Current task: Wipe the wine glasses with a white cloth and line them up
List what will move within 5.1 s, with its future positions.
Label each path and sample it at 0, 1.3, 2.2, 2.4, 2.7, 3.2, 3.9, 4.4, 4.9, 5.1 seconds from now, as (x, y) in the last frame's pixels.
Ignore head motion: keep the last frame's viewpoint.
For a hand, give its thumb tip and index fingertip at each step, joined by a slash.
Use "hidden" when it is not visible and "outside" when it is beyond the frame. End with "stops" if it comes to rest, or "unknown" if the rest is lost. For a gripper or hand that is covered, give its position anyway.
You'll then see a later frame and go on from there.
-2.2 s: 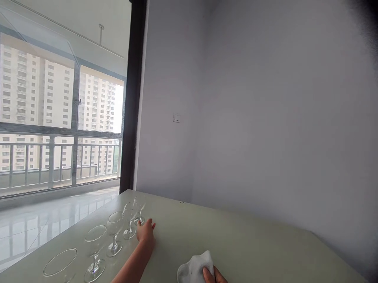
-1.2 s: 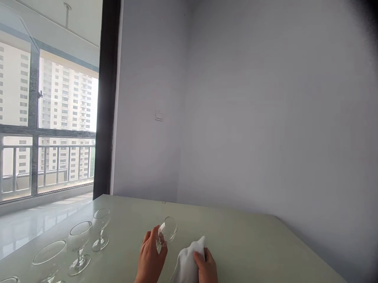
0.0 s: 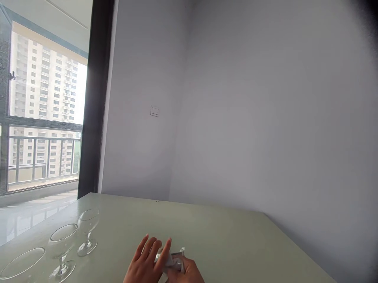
white cloth: hidden (172, 260) (175, 272) (177, 272) (174, 265) (207, 240) hidden hidden (173, 264) (159, 266)
small clear wine glass: (165, 260) (165, 260) (166, 271) (173, 255) (164, 262) (170, 252) (166, 247) (163, 243) (144, 242) (147, 241)
left hand: (153, 258)/(169, 243) (153, 258)/(165, 245) (165, 282)/(167, 268) (160, 255)/(170, 244) (168, 276)/(167, 251) (166, 253)/(175, 262) unknown

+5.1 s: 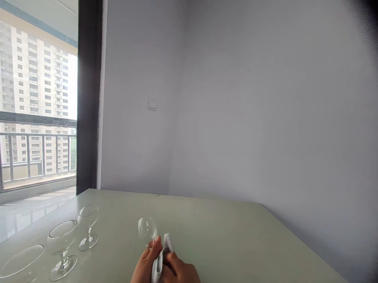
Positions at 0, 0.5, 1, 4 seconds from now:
white cloth: (161, 258) (175, 258) hidden (174, 280)
small clear wine glass: (149, 235) (154, 231) (147, 242) (227, 215)
left hand: (163, 237)/(163, 249) (163, 239)/(166, 247) (167, 243)/(164, 248) (101, 217)/(95, 218)
right hand: (167, 266)/(162, 265) (174, 262)/(168, 253) unknown

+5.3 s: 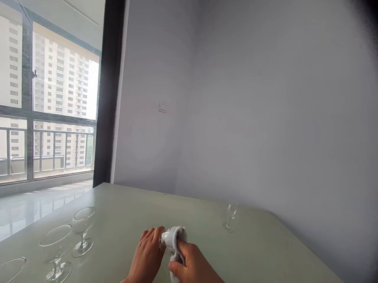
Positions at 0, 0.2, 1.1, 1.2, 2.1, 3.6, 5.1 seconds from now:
white cloth: (175, 244) (175, 249) (186, 248) (192, 252) (190, 247) (196, 250) hidden
small clear wine glass: (168, 239) (169, 243) (177, 235) (179, 242) (181, 231) (185, 246) (144, 212)
left hand: (162, 240)/(166, 236) (164, 244)/(170, 238) (172, 244)/(169, 243) (176, 251)/(171, 258) (173, 248)/(176, 231) (180, 252)/(186, 264) (149, 217)/(154, 219)
right hand: (174, 267)/(164, 244) (173, 263)/(168, 260) (183, 245)/(178, 242) (188, 264)/(183, 258) (184, 235)/(182, 237) (197, 222)/(189, 233) unknown

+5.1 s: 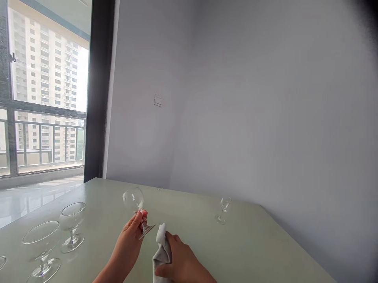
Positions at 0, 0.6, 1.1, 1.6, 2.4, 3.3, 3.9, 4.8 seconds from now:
white cloth: hidden (167, 247) (164, 239) (167, 245) (173, 254) (171, 248) (181, 245) (184, 240)
small clear wine glass: (136, 208) (185, 213) (249, 211) (239, 211) stops
medium clear wine glass: (73, 226) (73, 226) (73, 226) (73, 226) (73, 226) (71, 226) (113, 211) (163, 230)
left hand: (142, 212)/(147, 214) (165, 236)/(167, 226) (164, 248)/(170, 241) unknown

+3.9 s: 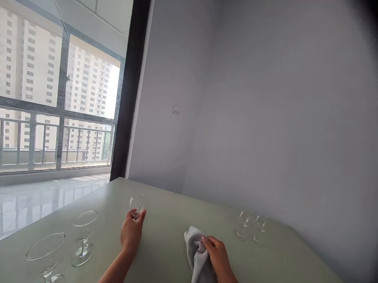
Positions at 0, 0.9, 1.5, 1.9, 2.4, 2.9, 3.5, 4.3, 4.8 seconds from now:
white cloth: (198, 253) (203, 247) (187, 257) (194, 262) (203, 253) (209, 260) (206, 267) (210, 270) (207, 242)
medium clear wine glass: (137, 208) (181, 233) (183, 249) (187, 242) (198, 233) (197, 249) (199, 264) outside (202, 244)
left hand: (143, 210)/(137, 210) (176, 241)/(177, 223) (173, 254)/(189, 235) (183, 251)/(188, 236) (183, 242)/(186, 236) (190, 259)/(189, 266) (191, 273)/outside outside (195, 254)/(197, 257)
right hand: (203, 235)/(203, 247) (207, 231)/(202, 220) (186, 271)/(181, 267) (192, 257)/(188, 250) (201, 238)/(198, 237) (209, 271)/(202, 262) outside (221, 282)/(202, 275) (212, 223)/(205, 229)

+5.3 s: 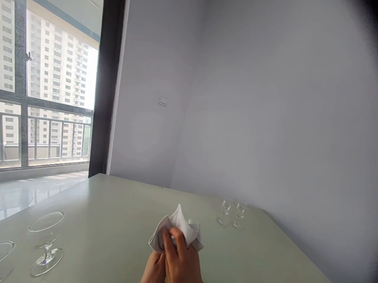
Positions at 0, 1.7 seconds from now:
white cloth: (177, 230) (169, 247)
medium clear wine glass: (168, 240) (153, 220)
right hand: (167, 251)/(160, 231) (168, 243)/(166, 240)

